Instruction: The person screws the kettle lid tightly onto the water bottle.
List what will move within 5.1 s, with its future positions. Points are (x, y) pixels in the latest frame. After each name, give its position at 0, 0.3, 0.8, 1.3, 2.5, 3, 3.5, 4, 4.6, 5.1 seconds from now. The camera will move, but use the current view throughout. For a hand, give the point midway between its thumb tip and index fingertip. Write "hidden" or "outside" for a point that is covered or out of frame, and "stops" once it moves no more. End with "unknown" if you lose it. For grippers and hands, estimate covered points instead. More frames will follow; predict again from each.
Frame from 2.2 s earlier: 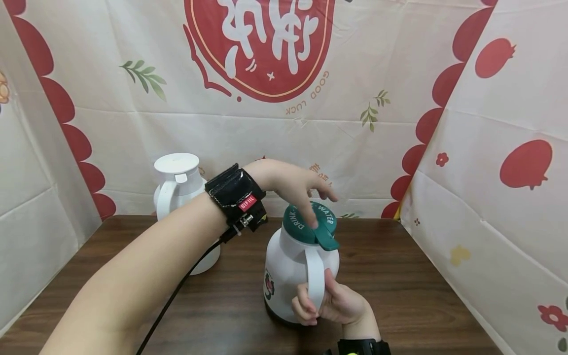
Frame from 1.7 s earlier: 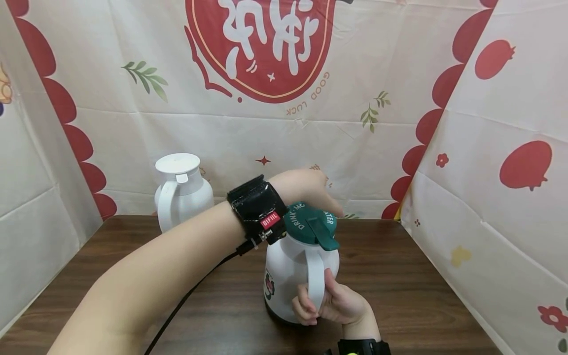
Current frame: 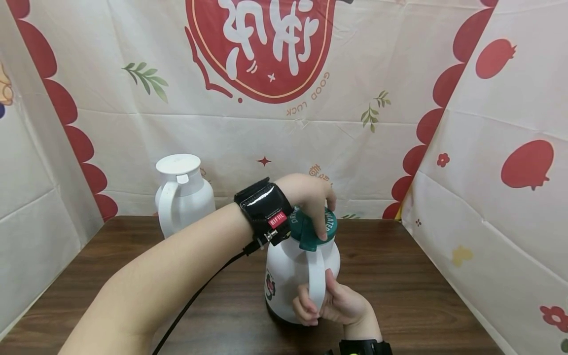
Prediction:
left hand: (340, 224) (340, 225) (338, 228) (336, 230) (341, 212) (339, 217) (338, 218) (335, 220) stops

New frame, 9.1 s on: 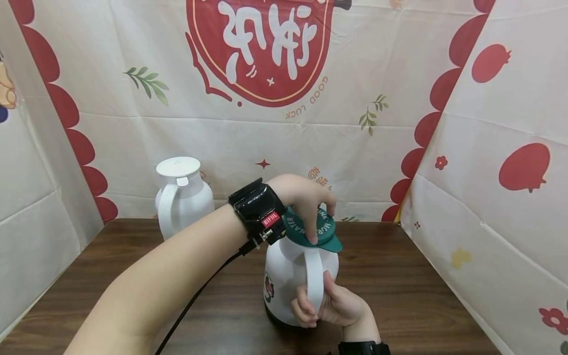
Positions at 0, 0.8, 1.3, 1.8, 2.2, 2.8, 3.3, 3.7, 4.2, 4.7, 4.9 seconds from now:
left hand: (334, 230) (333, 231) (331, 233) (330, 233) (330, 233) (338, 223) (344, 218) (342, 220) (339, 224) stops

